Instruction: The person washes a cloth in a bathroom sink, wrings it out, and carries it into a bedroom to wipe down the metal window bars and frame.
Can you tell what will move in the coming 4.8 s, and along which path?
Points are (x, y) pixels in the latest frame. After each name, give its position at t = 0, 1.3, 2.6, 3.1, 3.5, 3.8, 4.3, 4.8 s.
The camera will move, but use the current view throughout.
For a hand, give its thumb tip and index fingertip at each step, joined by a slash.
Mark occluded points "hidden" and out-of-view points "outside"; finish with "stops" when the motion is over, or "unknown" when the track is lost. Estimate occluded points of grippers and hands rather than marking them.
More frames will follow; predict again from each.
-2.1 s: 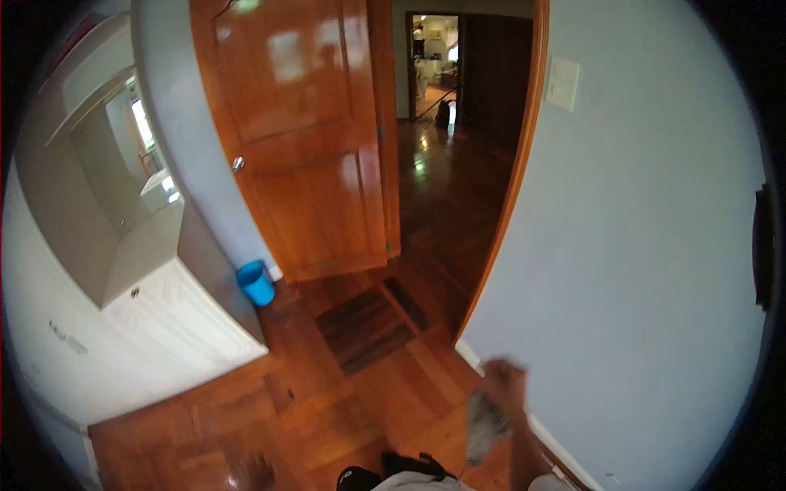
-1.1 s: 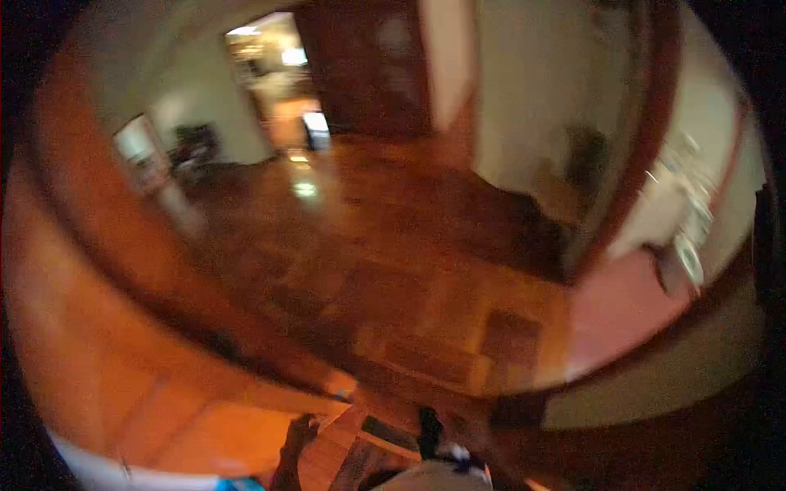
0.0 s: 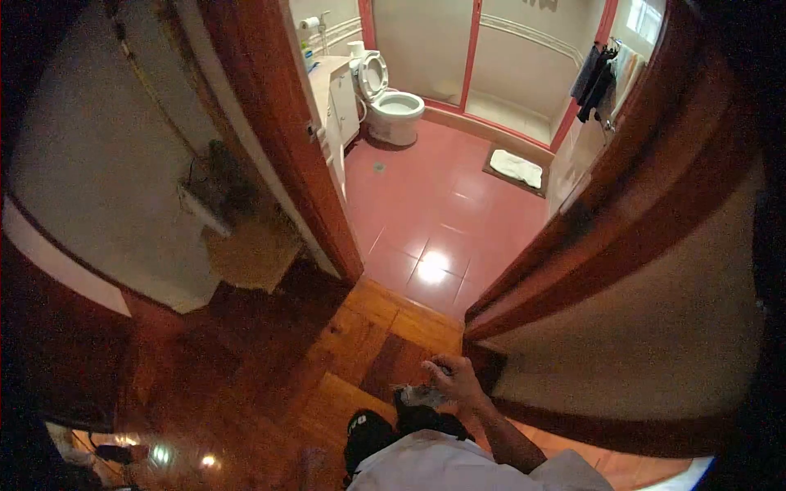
gray cloth: (421, 395) (325, 77) (275, 115) (280, 126) (281, 126) (275, 117) stops
round chrome faucet knob: hidden (260, 63) (247, 104) stops
left hand: (322, 442)/(323, 450) (314, 88)/(310, 91) (268, 121)/(262, 121) (272, 135)/(268, 137) (271, 134)/(270, 136) (265, 124)/(262, 124) (284, 127)/(277, 129) (267, 125)/(266, 127)
right hand: (425, 361)/(429, 367) (334, 65)/(327, 66) (248, 103)/(246, 103) (250, 101)/(247, 102) (250, 102)/(246, 103) (251, 103)/(247, 105) (277, 110)/(274, 112) (273, 117)/(273, 118)

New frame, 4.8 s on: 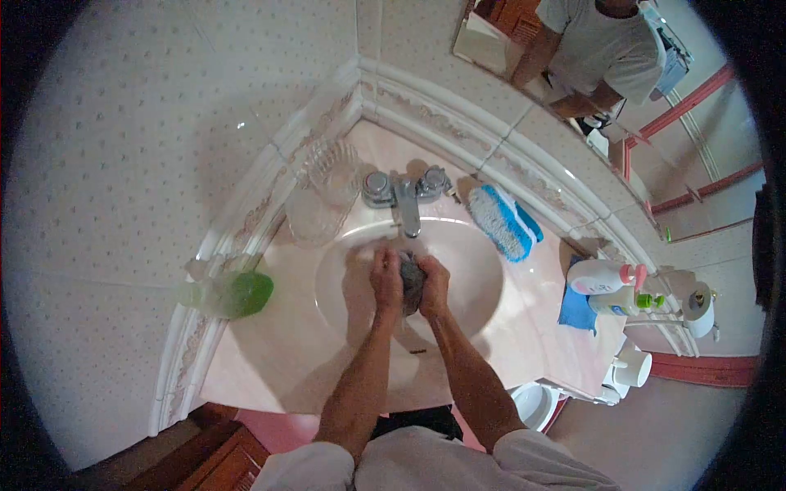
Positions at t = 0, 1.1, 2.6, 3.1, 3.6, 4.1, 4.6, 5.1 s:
gray cloth: (409, 282) (419, 295) (406, 262) (415, 260) (419, 258) (385, 264) (403, 259) (406, 269)
left hand: (390, 248)/(392, 244) (362, 276)/(361, 273) (401, 240)/(399, 255) (407, 242)/(403, 252) (363, 251)/(361, 257) (367, 293)/(364, 295) (362, 297)/(362, 298) (397, 266)/(397, 257)
right hand: (421, 259)/(414, 261) (406, 310)/(413, 272) (397, 253)/(403, 255) (426, 243)/(420, 238) (469, 256)/(464, 248) (366, 280)/(386, 253) (382, 274)/(391, 246) (417, 266)/(419, 263)

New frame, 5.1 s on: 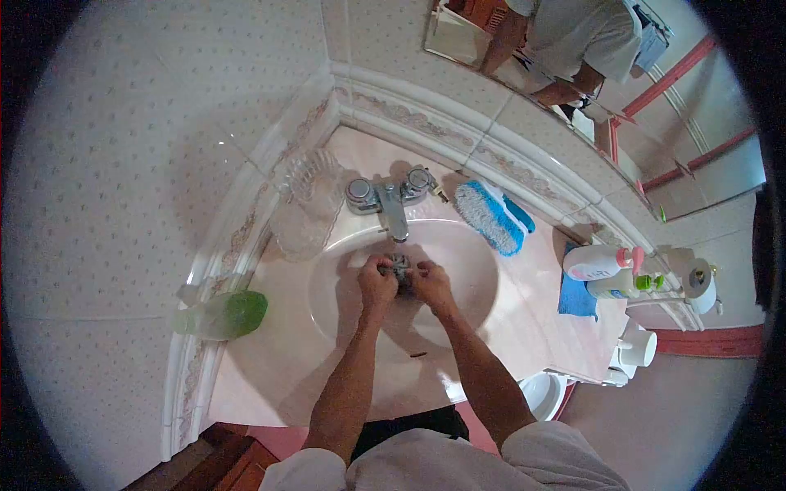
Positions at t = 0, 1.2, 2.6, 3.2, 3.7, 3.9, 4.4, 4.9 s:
left hand: (390, 270)/(389, 261) (390, 243)/(389, 258) (395, 245)/(391, 247) (391, 242)/(397, 253) (393, 236)/(393, 241) (395, 245)/(392, 256) (402, 258)/(394, 281) (403, 285)/(387, 296)
right hand: (410, 268)/(412, 265) (398, 248)/(389, 254) (400, 246)/(409, 247) (407, 244)/(400, 252) (416, 228)/(407, 236) (408, 245)/(402, 254) (398, 262)/(395, 269) (399, 278)/(399, 281)

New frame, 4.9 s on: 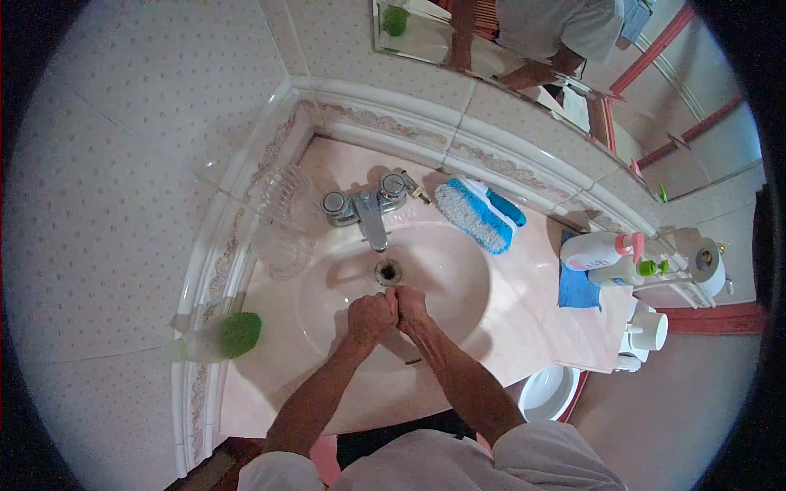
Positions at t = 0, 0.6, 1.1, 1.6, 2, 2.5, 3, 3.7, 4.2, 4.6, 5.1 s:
gray cloth: (379, 289) (366, 319) (364, 331) (363, 329) (364, 330) (366, 330) (368, 312) (333, 245) (436, 349) (407, 370) (399, 337)
left hand: (395, 292)/(380, 304) (346, 301)/(344, 316) (349, 315)/(343, 324) (345, 311)/(341, 320) (345, 312)/(342, 322) (347, 313)/(343, 321) (355, 306)/(356, 309) (348, 348)/(350, 343) (290, 346)/(295, 344) (378, 381)/(388, 362) (375, 350)/(388, 323)
right hand: (391, 284)/(390, 287) (393, 257)/(391, 236) (395, 197)/(395, 182) (384, 191)/(405, 183) (372, 178)/(396, 177) (372, 184)/(394, 178) (376, 313)/(374, 313) (343, 255)/(342, 239) (445, 355)/(445, 342) (395, 374)/(410, 345) (388, 358)/(388, 340)

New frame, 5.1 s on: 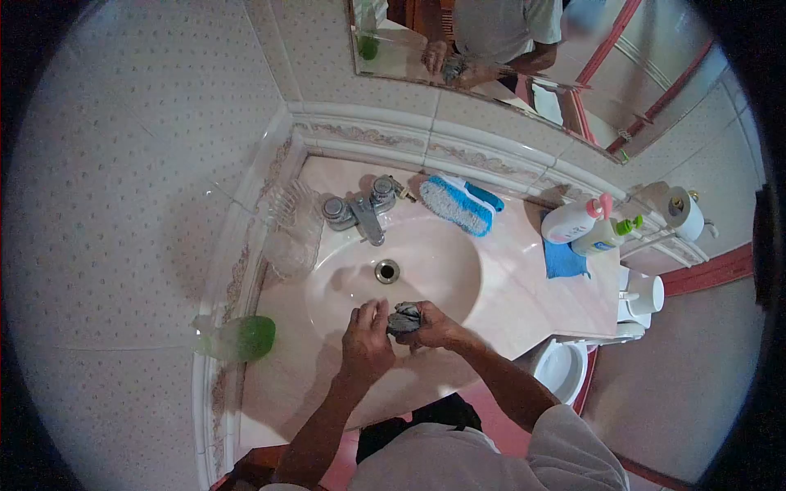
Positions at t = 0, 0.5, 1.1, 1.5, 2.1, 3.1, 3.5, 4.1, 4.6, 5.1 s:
gray cloth: (404, 319) (399, 303) (394, 288) (397, 290) (418, 256) (437, 299) (466, 343) (362, 374) (443, 310) (359, 337)
left hand: (384, 333)/(393, 306) (393, 299)/(392, 267) (386, 291)/(378, 274) (396, 296)/(381, 278) (397, 272)/(396, 265) (410, 323)/(413, 308) (370, 291)/(368, 278) (335, 361)/(333, 351) (336, 375)/(335, 363) (367, 327)/(355, 314)
right hand: (397, 339)/(394, 324) (393, 301)/(392, 289) (389, 287)/(387, 274) (396, 289)/(393, 271) (424, 259)/(428, 244) (433, 295)/(446, 280) (467, 347)/(470, 328) (346, 368)/(347, 360) (429, 305)/(437, 291) (388, 305)/(372, 296)

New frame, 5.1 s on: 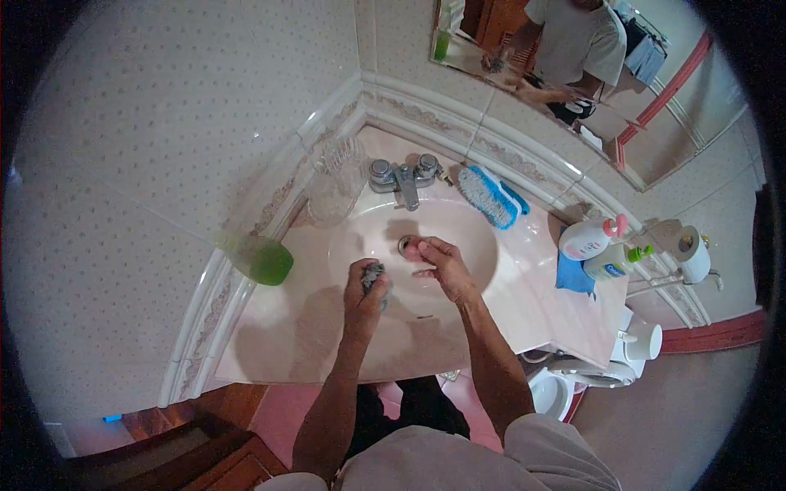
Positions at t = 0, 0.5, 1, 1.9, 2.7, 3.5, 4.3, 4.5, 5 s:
gray cloth: (375, 281) (397, 305) (396, 329) (442, 221) (397, 280) (443, 282) (176, 424) (169, 398) (95, 370)
left hand: (386, 272)/(377, 260) (356, 310)/(361, 303) (382, 335)/(358, 322) (426, 244)/(421, 247) (420, 293)/(411, 266) (365, 399)/(361, 391) (175, 459)/(178, 457) (159, 435)/(163, 435) (94, 407)/(98, 406)
right hand: (409, 260)/(396, 250) (452, 272)/(437, 278) (430, 309)/(430, 316) (449, 211)/(420, 198) (441, 250)/(423, 248) (454, 279)/(434, 268) (169, 419)/(171, 409) (165, 390)/(168, 389) (91, 368)/(95, 367)

